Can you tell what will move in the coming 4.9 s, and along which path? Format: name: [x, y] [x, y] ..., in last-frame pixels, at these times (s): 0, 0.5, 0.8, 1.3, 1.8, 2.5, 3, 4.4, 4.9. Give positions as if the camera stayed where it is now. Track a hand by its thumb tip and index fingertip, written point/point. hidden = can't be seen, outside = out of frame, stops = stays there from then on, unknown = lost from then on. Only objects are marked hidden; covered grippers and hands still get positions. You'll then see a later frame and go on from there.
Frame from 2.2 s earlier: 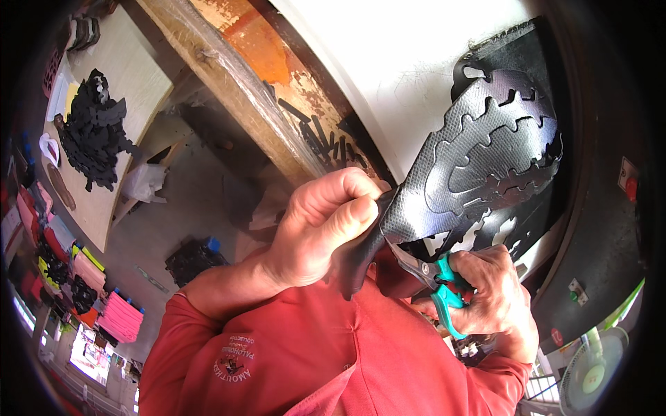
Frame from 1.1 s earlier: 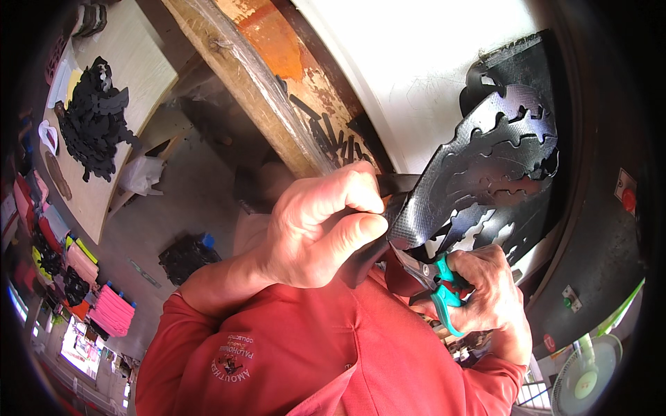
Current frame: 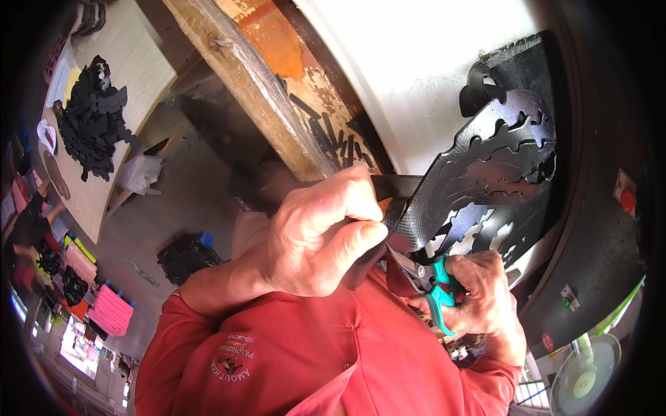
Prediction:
teal-handled scissors: [432, 284] [442, 294] [454, 327] [412, 319] [391, 321] [391, 331] [402, 323] [417, 315] [480, 321]
black notched rubber sole cutout: [477, 172] [479, 179] [480, 178] [494, 198] [498, 210] [497, 208] [510, 204] [516, 207] [491, 191]
left hand: [379, 227]/[364, 227] [387, 231]/[378, 233] [390, 226]/[380, 228] [408, 250]/[399, 252] [419, 276]/[412, 273] [428, 281]/[418, 275] [444, 267]/[432, 259] [441, 263]/[439, 259] [410, 228]/[402, 224]
right hand: [418, 303]/[444, 282] [417, 323]/[457, 303] [416, 374]/[456, 329] [386, 350]/[418, 324] [353, 331]/[398, 331] [355, 342]/[389, 335] [368, 333]/[399, 327] [383, 320]/[411, 325] [450, 320]/[450, 320]

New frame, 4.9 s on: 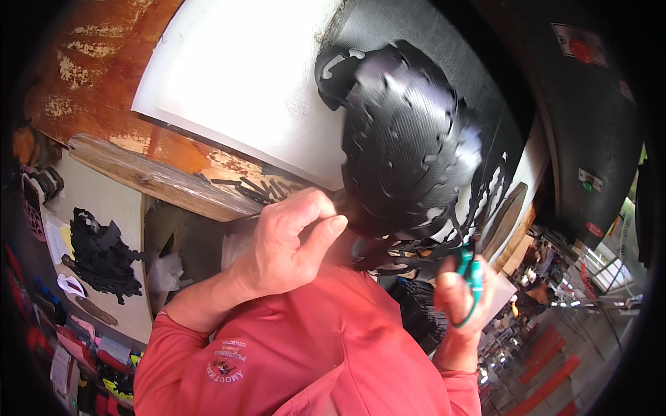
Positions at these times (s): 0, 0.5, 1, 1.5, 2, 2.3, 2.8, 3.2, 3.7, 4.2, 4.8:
teal-handled scissors: [468, 268] [450, 204] [583, 240] [484, 178] hidden hidden hidden hidden hidden hidden hidden
black notched rubber sole cutout: [404, 146] [409, 132] [418, 135] [411, 107] [138, 98] [106, 98] [146, 112] [194, 135] [216, 147] [215, 153] [226, 138]
left hand: [344, 224]/[333, 227] [363, 235]/[348, 235] [281, 209]/[270, 214] [362, 173]/[368, 196] [39, 157]/[56, 148] [31, 167]/[43, 146] [73, 186]/[80, 183] [144, 211]/[152, 201] [216, 270]/[222, 245] [277, 284]/[241, 278] [276, 277]/[237, 272]
right hand: [430, 283]/[439, 280] [381, 235]/[407, 203] [562, 243]/[571, 216] [428, 220]/[444, 190] unknown

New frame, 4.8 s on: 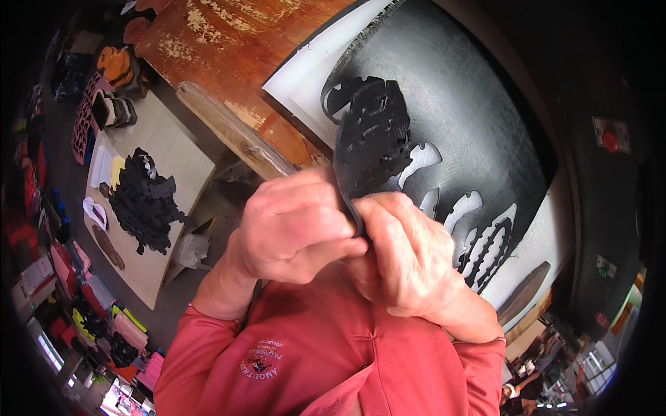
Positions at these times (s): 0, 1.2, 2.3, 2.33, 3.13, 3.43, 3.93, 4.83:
black notched rubber sole cutout: [371, 140] [353, 141] [369, 157] [373, 163] [365, 110] [405, 132] [401, 115] [314, 143]
left hand: [366, 249]/[343, 233] [348, 115]/[339, 140] [356, 94]/[352, 85] [360, 112]/[357, 100] [222, 43]/[234, 47] [286, 94]/[304, 94] [299, 151]/[317, 157] [304, 195]/[312, 168]
right hand: [360, 238]/[357, 203] [362, 160]/[383, 156] [379, 144]/[371, 157] [383, 141]/[374, 154] [434, 159]/[429, 185] [478, 147]/[440, 152] [465, 106]/[455, 116] [329, 204]/[332, 192]

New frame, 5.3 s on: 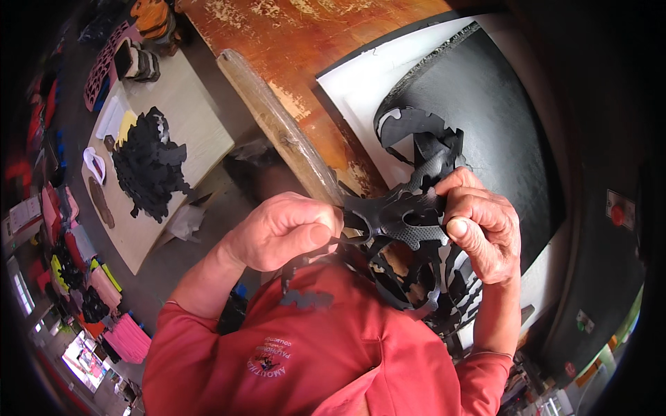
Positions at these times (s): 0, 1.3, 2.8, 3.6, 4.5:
black notched rubber sole cutout: [406, 208] [393, 201] [401, 148] outside [450, 23]
left hand: [328, 234]/[319, 248] [381, 260]/[386, 232] [243, 152]/[254, 179] unknown
right hand: [440, 230]/[449, 234] [393, 256]/[427, 257] [402, 291]/[409, 280] [418, 252]/[402, 263] [486, 2]/[456, 22]

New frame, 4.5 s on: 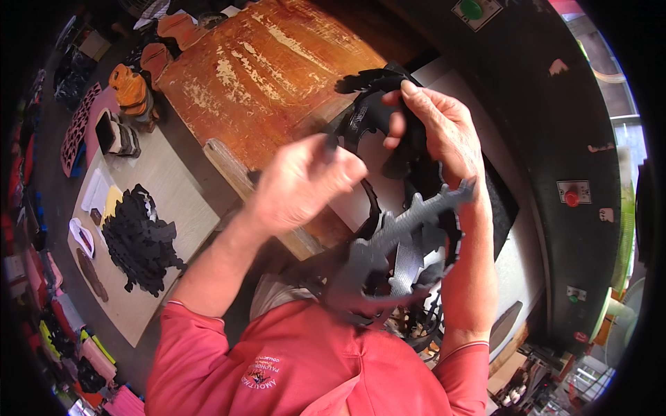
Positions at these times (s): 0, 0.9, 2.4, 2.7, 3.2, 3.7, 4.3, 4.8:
black notched rubber sole cutout: [380, 109] [400, 108] [245, 109] [242, 102] [237, 146] [251, 159] [224, 178] [161, 240]
left hand: [358, 170]/[353, 164] [355, 212]/[345, 187] [136, 125]/[187, 95] [131, 139]/[190, 101] [105, 202]/[183, 165] [131, 173]/[205, 149] [190, 158]/[215, 135] [136, 236]/[147, 224]
right hand: [406, 83]/[385, 104] [456, 94]/[418, 111] [357, 204]/[330, 192] [370, 190]/[336, 188] [329, 173]/[306, 189] [307, 140]/[294, 135] [309, 217]/[276, 194] [284, 209]/[286, 205]

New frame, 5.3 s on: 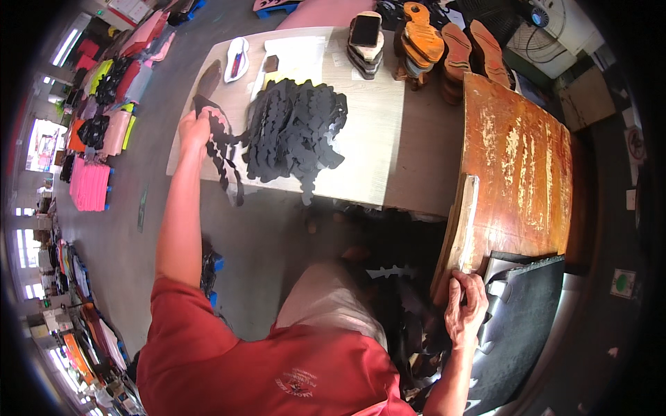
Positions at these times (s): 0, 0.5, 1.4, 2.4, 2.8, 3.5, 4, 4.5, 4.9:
large black rubber sheet: [515, 322] [515, 322] [494, 366] [463, 394] [476, 400] [492, 384] [481, 410] stops
sole-shaped metal cutting die: outside outside outside outside outside outside [491, 404] [510, 385] [499, 388]
left hand: [207, 110]/[216, 110] [267, 79]/[252, 83] [523, 249]/[533, 235] [494, 335]/[513, 330] [501, 337]/[517, 341] [500, 345]/[515, 345] [499, 347]/[514, 347] [502, 345]/[521, 345] [529, 341]/[546, 337]
right hand: [453, 280]/[455, 273] [449, 294]/[455, 286] outside outside outside outside/[466, 415] [436, 399]/[467, 410] [453, 388]/[489, 388] [437, 399]/[470, 406]

